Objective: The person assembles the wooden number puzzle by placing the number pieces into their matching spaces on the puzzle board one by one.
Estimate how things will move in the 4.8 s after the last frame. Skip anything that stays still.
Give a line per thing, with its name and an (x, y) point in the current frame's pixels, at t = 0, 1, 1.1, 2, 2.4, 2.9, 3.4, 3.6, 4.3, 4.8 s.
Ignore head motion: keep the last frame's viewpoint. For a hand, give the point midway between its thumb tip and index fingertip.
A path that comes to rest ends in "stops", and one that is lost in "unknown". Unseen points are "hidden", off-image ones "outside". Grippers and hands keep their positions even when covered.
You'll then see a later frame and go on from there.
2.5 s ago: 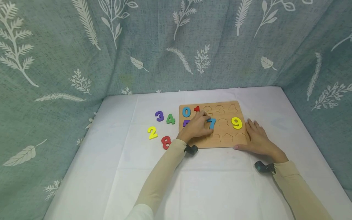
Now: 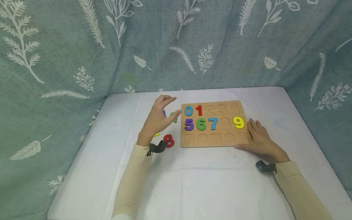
red number 8 piece: (168, 141) (168, 141) (168, 141) (168, 141) (168, 141) (168, 141) (168, 141) (168, 140) (177, 131) (187, 126)
left hand: (172, 106) (157, 132) (159, 134) (162, 141) (163, 142) (162, 142) (162, 142) (163, 141) (171, 133) (180, 128)

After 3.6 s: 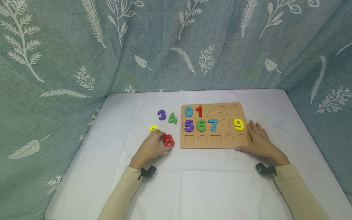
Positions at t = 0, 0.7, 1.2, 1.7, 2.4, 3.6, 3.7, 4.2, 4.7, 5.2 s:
red number 8 piece: (168, 141) (177, 132) (187, 127) (196, 122) (209, 119) (222, 119) (223, 119) (225, 121) (225, 122) (226, 124)
left hand: (163, 142) (171, 134) (181, 129) (190, 124) (202, 121) (216, 120) (216, 120) (218, 122) stops

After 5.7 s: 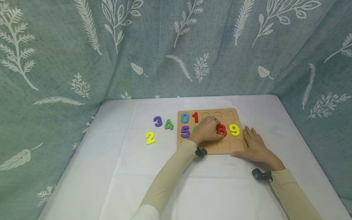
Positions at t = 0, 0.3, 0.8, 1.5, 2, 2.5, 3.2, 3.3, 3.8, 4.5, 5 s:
left hand: (215, 131) (215, 131) (215, 131) (215, 127) (196, 117) (171, 115) (146, 122) (145, 123) (142, 130) (144, 137) (144, 137)

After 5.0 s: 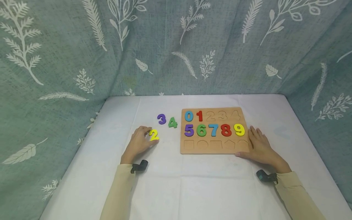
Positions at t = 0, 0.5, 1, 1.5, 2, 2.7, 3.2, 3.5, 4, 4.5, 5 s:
yellow number 2 piece: (154, 135) (154, 135) (155, 135) (156, 133) (161, 130) (175, 121) (183, 116) (188, 115) (195, 112) (203, 111) (208, 112)
left hand: (148, 135) (149, 135) (149, 136) (151, 134) (155, 130) (169, 122) (178, 117) (183, 116) (190, 113) (197, 113) (203, 113)

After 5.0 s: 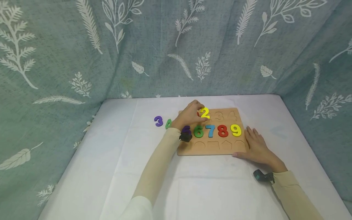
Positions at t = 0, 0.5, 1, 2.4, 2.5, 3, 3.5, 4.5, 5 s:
left hand: (200, 114) (202, 115) (202, 116) (203, 118) (202, 117) (188, 108) (162, 106) (150, 119) (152, 121)

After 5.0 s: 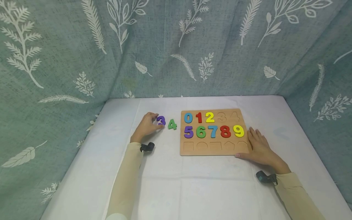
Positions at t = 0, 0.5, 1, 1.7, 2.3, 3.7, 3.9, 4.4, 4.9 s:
purple number 3 piece: (161, 120) (161, 120) (162, 120) (161, 120) (164, 117) (189, 109) (193, 108) (200, 108) (209, 108)
left hand: (154, 120) (155, 121) (155, 120) (155, 121) (157, 118) (182, 110) (186, 110) (194, 109) (202, 110)

